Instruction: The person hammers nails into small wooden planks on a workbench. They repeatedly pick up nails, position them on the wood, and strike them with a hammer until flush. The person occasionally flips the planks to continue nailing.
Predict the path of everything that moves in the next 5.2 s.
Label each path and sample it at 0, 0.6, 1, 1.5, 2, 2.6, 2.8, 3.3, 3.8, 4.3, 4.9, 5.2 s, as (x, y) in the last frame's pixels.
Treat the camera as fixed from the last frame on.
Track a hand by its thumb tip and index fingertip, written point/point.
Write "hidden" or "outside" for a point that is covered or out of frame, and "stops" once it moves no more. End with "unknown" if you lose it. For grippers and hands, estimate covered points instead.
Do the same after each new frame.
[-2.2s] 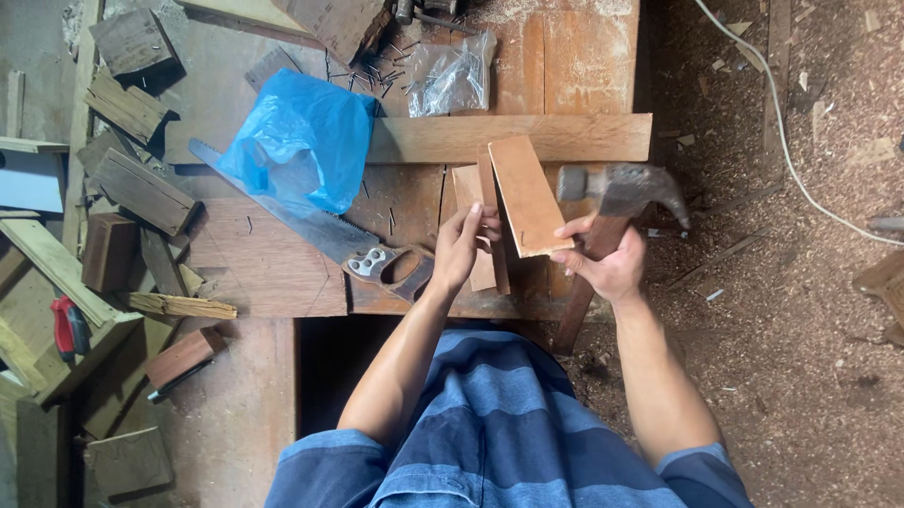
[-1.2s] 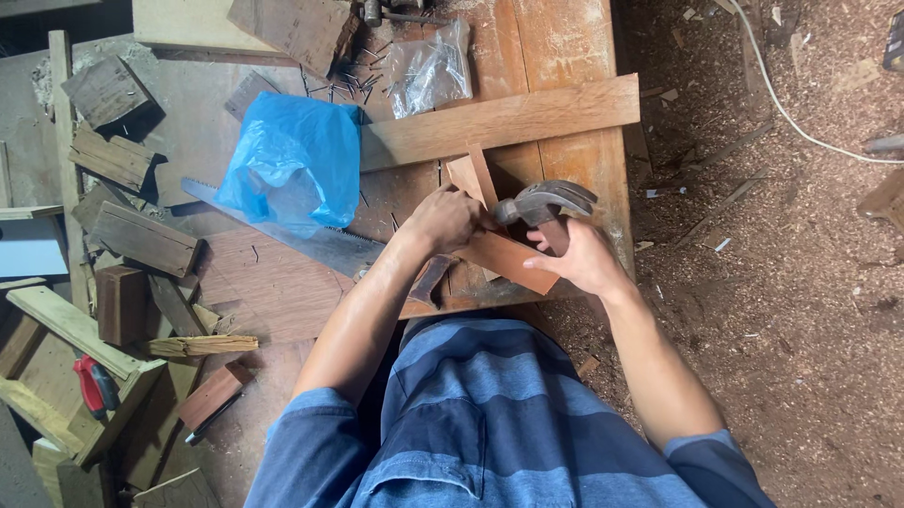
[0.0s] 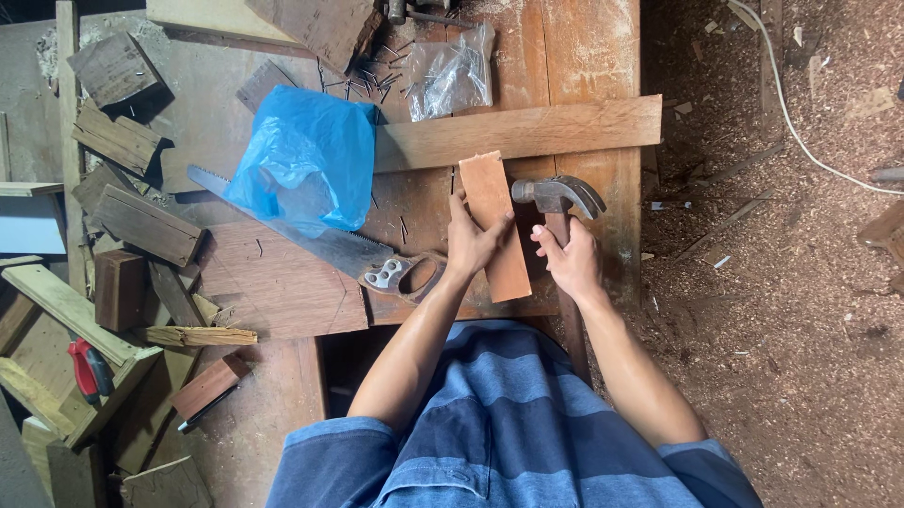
claw hammer with wooden handle: (557, 223) (555, 191) (544, 184) (549, 178) (548, 180) (547, 181) (539, 183) (545, 168) (567, 164) (549, 173) (579, 166) (564, 211)
left hand: (510, 213)/(469, 189) (520, 215)/(492, 175) (517, 216)/(493, 177) (518, 220)/(489, 175) (517, 225)/(489, 171) (517, 223)/(487, 171) (518, 223)/(488, 172) stops
right hand: (538, 228)/(545, 225) (542, 197)/(551, 177) (528, 190)/(537, 172) (534, 183)/(540, 167) (533, 185)/(539, 171) (532, 189)/(539, 166) (522, 190)/(530, 176) (529, 180)/(537, 164) (541, 166)/(552, 149) (536, 184)/(542, 190) (555, 171)/(559, 167) (553, 198)/(556, 186)

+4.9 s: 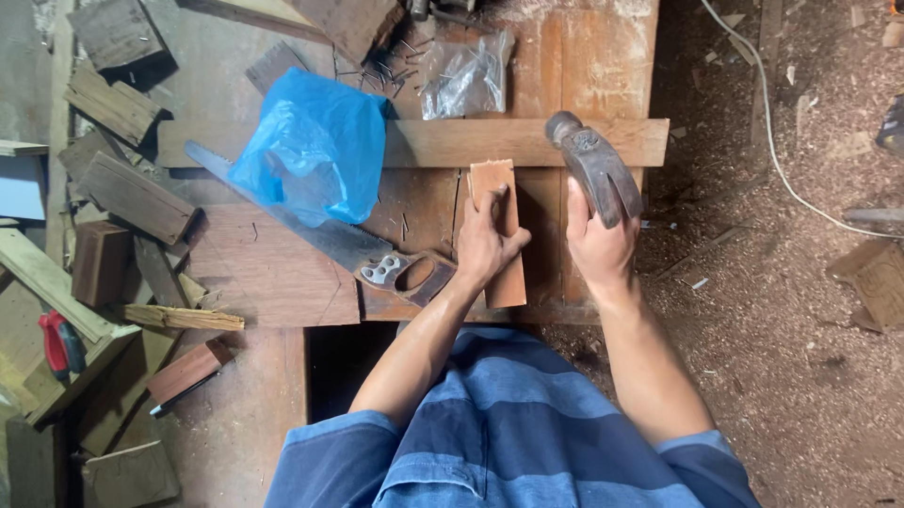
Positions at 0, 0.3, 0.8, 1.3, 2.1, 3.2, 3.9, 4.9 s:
claw hammer with wooden handle: (596, 189) (571, 229) (560, 233) (577, 211) (575, 187) (562, 218) (585, 214) (591, 215)
left hand: (524, 236)/(500, 190) (527, 233)/(500, 190) (524, 229)/(498, 193) (522, 237)/(496, 190) (525, 238)/(500, 190) (532, 230)/(471, 184) (526, 237)/(463, 177) (528, 237)/(472, 184)
right hand: (572, 191)/(576, 188) (561, 215)/(566, 203) (553, 219)/(549, 211) (557, 210)/(560, 196) (554, 183)/(557, 174) (571, 211)/(559, 198) (567, 211)/(570, 196) (569, 209)/(570, 207)

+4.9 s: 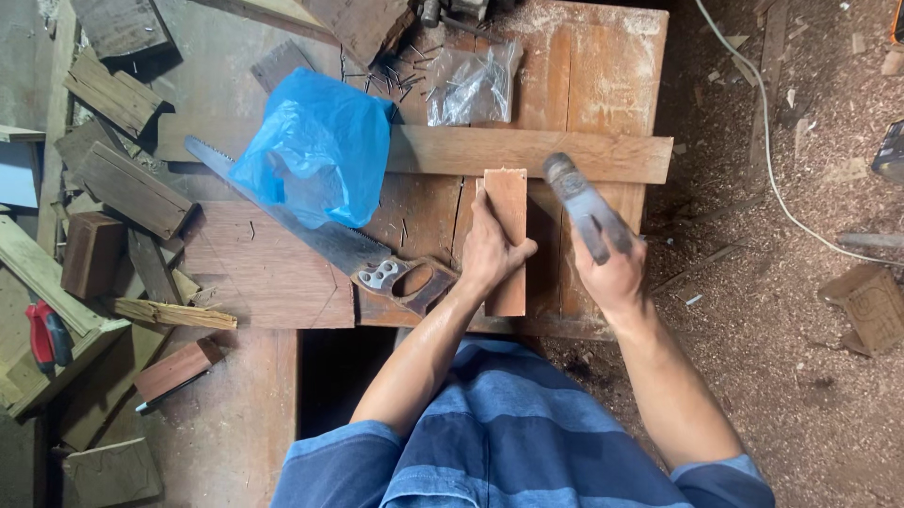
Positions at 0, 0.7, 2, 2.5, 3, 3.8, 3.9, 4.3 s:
claw hammer with wooden handle: (597, 226) (623, 185) (595, 217) (566, 214) (526, 218) (517, 234) (530, 212) (516, 227)
left hand: (532, 245)/(478, 190) (532, 248)/(481, 195) (527, 242)/(474, 188) (531, 242)/(475, 189) (520, 246)/(485, 197) (532, 243)/(504, 205) (522, 242)/(483, 201) (522, 242)/(485, 201)
right hand: (576, 219)/(577, 217) (597, 193)/(604, 183) (576, 220)/(582, 205) (552, 213)/(562, 191) (538, 231)/(542, 198) (530, 228)/(531, 200) (536, 225)/(543, 211) (533, 233)/(532, 203)

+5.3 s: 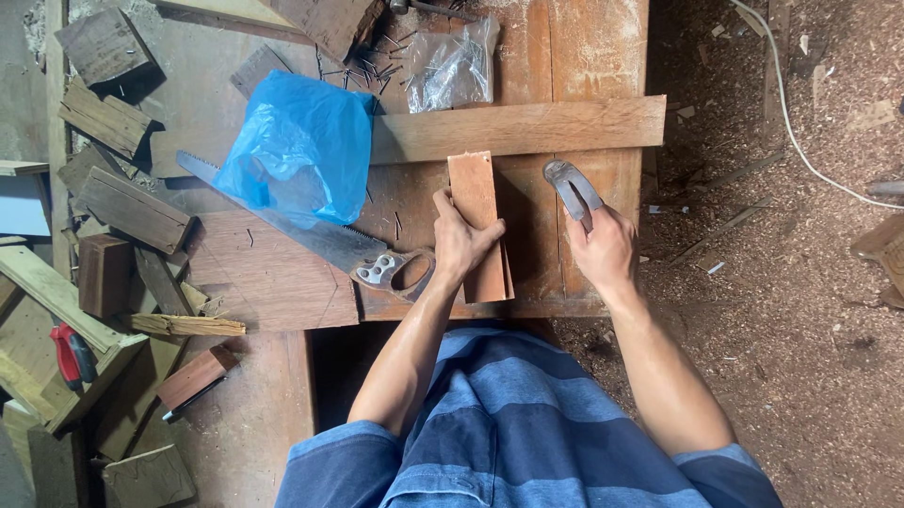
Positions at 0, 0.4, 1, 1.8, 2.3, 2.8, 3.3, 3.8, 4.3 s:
claw hammer with wooden handle: (583, 212) (577, 218) (551, 229) (549, 212) (504, 167) (477, 163) (450, 165) (498, 132) (515, 129)
thin orange-brown plank: (479, 227) (479, 228) (466, 222) stops
left hand: (499, 221)/(452, 191) (501, 224)/(456, 205) (489, 214)/(445, 205) (490, 215)/(441, 203) (490, 216)/(443, 200) (491, 214)/(443, 197) (484, 209)/(441, 200) (493, 214)/(445, 199) (492, 212)/(445, 197)
right hand: (575, 212)/(582, 217) (567, 218)/(571, 226) (537, 228)/(546, 218) (532, 214)/(539, 199) (491, 174)/(499, 172) (484, 177)/(487, 162) (464, 164)/(466, 159) (488, 152)/(495, 146) (508, 146)/(520, 141)

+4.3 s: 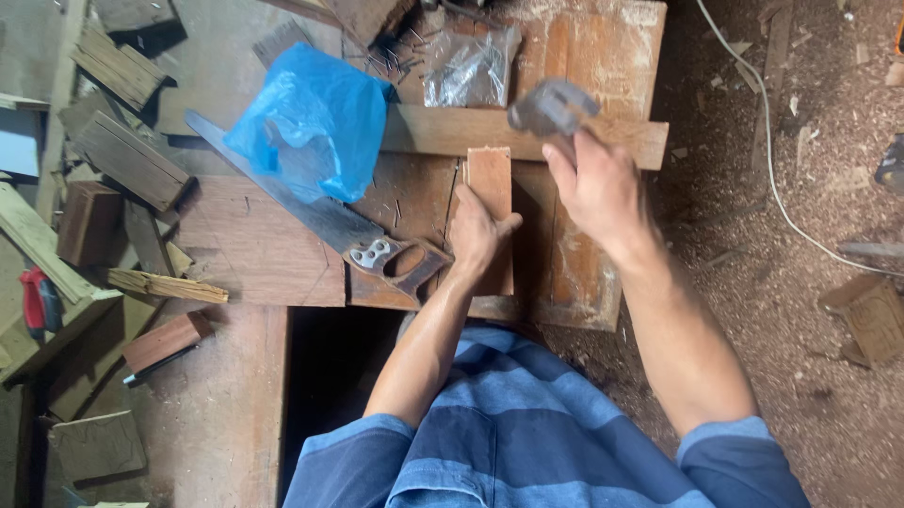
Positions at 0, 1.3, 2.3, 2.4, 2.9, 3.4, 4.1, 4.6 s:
claw hammer with wooden handle: (564, 135) (565, 194) (555, 176) (550, 168) (570, 168) (568, 190) (561, 222) (614, 231)
left hand: (519, 217)/(474, 196) (517, 219)/(475, 195) (517, 217)/(475, 191) (516, 217)/(473, 193) (517, 217)/(474, 192) (517, 216)/(473, 191) (519, 221)/(474, 196) (511, 203)/(464, 178)
right hand: (555, 152)/(566, 148) (549, 196)/(557, 170) (542, 185)/(549, 159) (538, 179)/(545, 179) (548, 173)/(558, 159) (547, 188)/(552, 175) (554, 215)/(560, 200) (594, 225)/(604, 214)

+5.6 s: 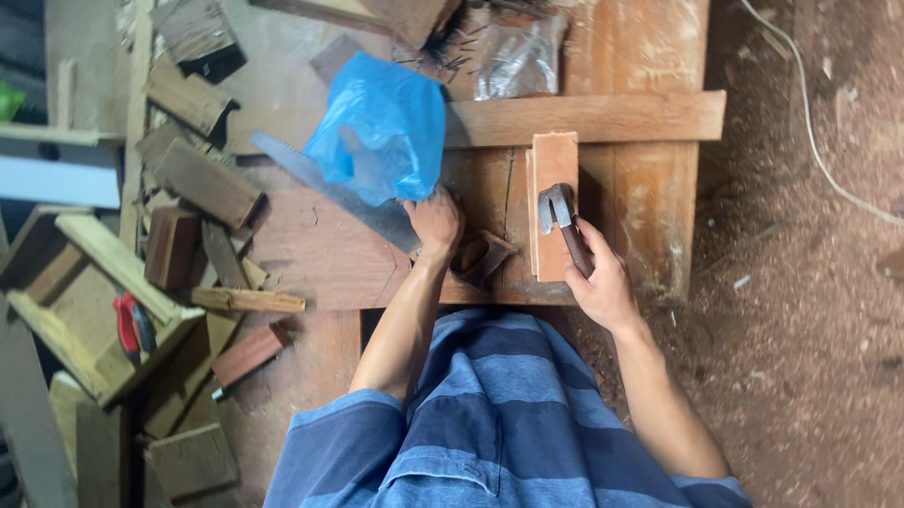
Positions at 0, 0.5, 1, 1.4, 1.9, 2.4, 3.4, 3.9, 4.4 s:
claw hammer with wooden handle: (571, 237) (630, 256) (644, 244) (652, 239) (659, 244) (650, 262) (636, 258) (637, 257) (641, 263)
small nail: hidden hidden (539, 268) (565, 271) (574, 266) (571, 262) (571, 258) stops
left hand: (456, 194)/(443, 192) (503, 233)/(500, 237) (544, 271)/(540, 270) (570, 273)/(564, 272) (578, 268)/(571, 266) (575, 264)/(566, 263) (575, 263)/(565, 260) stops
right hand: (570, 265)/(579, 220) (622, 288)/(642, 245) (641, 266)/(645, 239) (655, 266)/(653, 236) (664, 265)/(654, 239) (653, 278)/(653, 266) (637, 280)/(622, 251) (640, 279)/(634, 263) (641, 282)/(627, 252)

